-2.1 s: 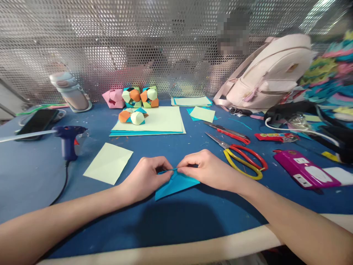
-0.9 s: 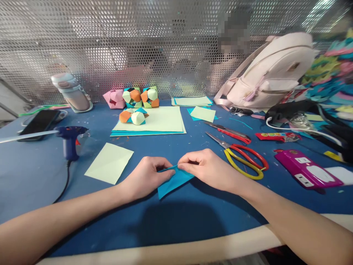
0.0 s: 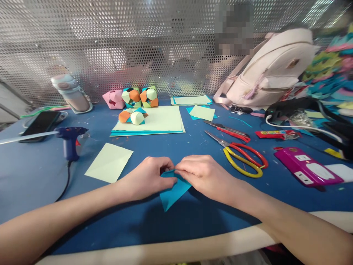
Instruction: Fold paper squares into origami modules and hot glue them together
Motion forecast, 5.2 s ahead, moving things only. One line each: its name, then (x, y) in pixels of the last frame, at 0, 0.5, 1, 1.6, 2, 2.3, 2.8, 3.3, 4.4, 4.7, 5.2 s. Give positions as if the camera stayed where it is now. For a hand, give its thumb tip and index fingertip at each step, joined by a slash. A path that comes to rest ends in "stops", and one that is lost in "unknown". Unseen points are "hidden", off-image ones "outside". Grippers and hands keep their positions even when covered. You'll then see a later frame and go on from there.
blue origami paper: (174, 191) (173, 165) (172, 163) (174, 167) (172, 169) (172, 169) (171, 170) (174, 171) (178, 171) (176, 174) (180, 183)
left hand: (173, 177)/(172, 178) (169, 158)/(164, 161) (165, 158)/(158, 160) (169, 159)/(161, 162) (167, 160)/(159, 161) (166, 162)/(159, 161) (167, 161)/(159, 161) (168, 162)/(161, 163) (175, 162)/(165, 164) (173, 161)/(164, 165) (176, 168)/(167, 170)
right hand: (176, 171)/(176, 179) (173, 166)/(174, 150) (177, 159)/(178, 160) (177, 155)/(178, 156) (180, 159)/(168, 160) (181, 160)/(168, 161) (175, 163)/(168, 161) (176, 160)/(171, 156) (179, 157)/(174, 156) (176, 160)/(171, 157) (173, 162)/(170, 167)

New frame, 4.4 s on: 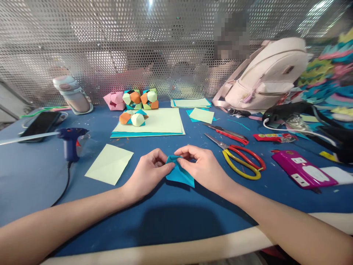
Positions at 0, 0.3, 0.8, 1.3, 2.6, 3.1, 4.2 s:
blue origami paper: (179, 172) (177, 175) (180, 184) (175, 173) (170, 153) (173, 159) (171, 170)
left hand: (175, 163)/(166, 165) (174, 163)/(165, 166) (177, 169)/(167, 171) (170, 161)/(163, 163) (164, 150)/(158, 153) (173, 161)/(168, 157) (180, 169)/(170, 166)
right hand: (180, 159)/(175, 157) (177, 161)/(172, 159) (174, 163)/(171, 168) (176, 162)/(178, 170) (173, 154)/(175, 140) (180, 153)/(178, 140) (181, 162)/(171, 166)

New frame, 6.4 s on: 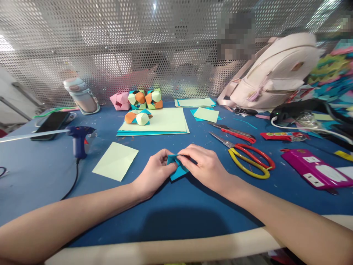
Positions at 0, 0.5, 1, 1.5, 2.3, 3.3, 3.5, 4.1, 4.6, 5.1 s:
blue origami paper: (178, 167) (178, 168) (179, 168) (179, 168) (178, 167) (175, 164) (175, 164) (175, 163) (181, 159) (182, 164)
left hand: (178, 164)/(174, 163) (179, 164)/(175, 163) (179, 164)/(176, 163) (180, 165)/(178, 161) (180, 161)/(176, 162) (175, 158)/(173, 159) (175, 157)/(172, 158) (175, 157)/(173, 159) (178, 154)/(181, 153) (179, 158)/(185, 159)
right hand: (180, 156)/(177, 158) (180, 157)/(180, 160) (181, 157)/(184, 163) (181, 161)/(181, 164) (182, 162)/(180, 164) (183, 154)/(174, 157) (180, 155)/(175, 154) (179, 157)/(177, 158) (188, 152)/(184, 155) (186, 155)/(185, 160)

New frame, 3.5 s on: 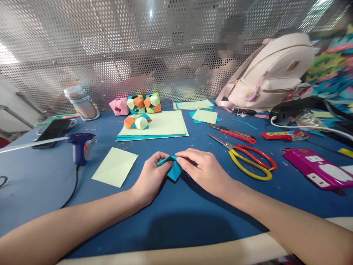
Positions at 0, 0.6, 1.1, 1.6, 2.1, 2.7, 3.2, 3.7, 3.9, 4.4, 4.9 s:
blue origami paper: (174, 168) (174, 167) (180, 163) (181, 168) (180, 168) (176, 161) (175, 161) (175, 161) (176, 160) (175, 165) (173, 164)
left hand: (174, 161)/(171, 162) (174, 161)/(173, 163) (176, 158)/(180, 157) (178, 162)/(185, 163) (177, 159)/(183, 159) (173, 153)/(179, 156) (173, 155)/(178, 154) (172, 155)/(177, 152) (179, 162)/(179, 154) (176, 162)/(179, 163) (175, 159)/(175, 162)
right hand: (179, 159)/(174, 158) (178, 160)/(177, 162) (187, 155)/(183, 158) (186, 159)/(184, 164) (179, 164)/(178, 154) (186, 157)/(188, 165) (184, 159)/(187, 167) (181, 158)/(183, 163) (183, 157)/(183, 161) (181, 159)/(179, 166) (179, 162)/(177, 167)

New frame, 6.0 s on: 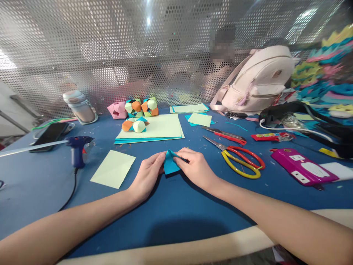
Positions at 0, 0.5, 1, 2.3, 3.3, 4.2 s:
left hand: (166, 154)/(174, 154) (169, 156)/(173, 157) (168, 155)/(172, 160) (170, 157)/(170, 163) (171, 158)/(175, 163) (171, 159)/(173, 165)
right hand: (175, 158)/(168, 160) (174, 160)/(169, 164) (174, 160)/(169, 163) (176, 157)/(178, 168) (176, 156)/(173, 165) (175, 157)/(170, 164)

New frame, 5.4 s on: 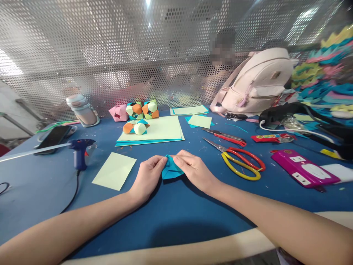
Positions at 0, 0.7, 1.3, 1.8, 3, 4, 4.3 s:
left hand: (168, 157)/(171, 163) (170, 159)/(170, 167) (170, 159)/(169, 169) (171, 160)/(171, 169) (172, 163)/(176, 165) (171, 161)/(168, 169) (170, 160)/(168, 166)

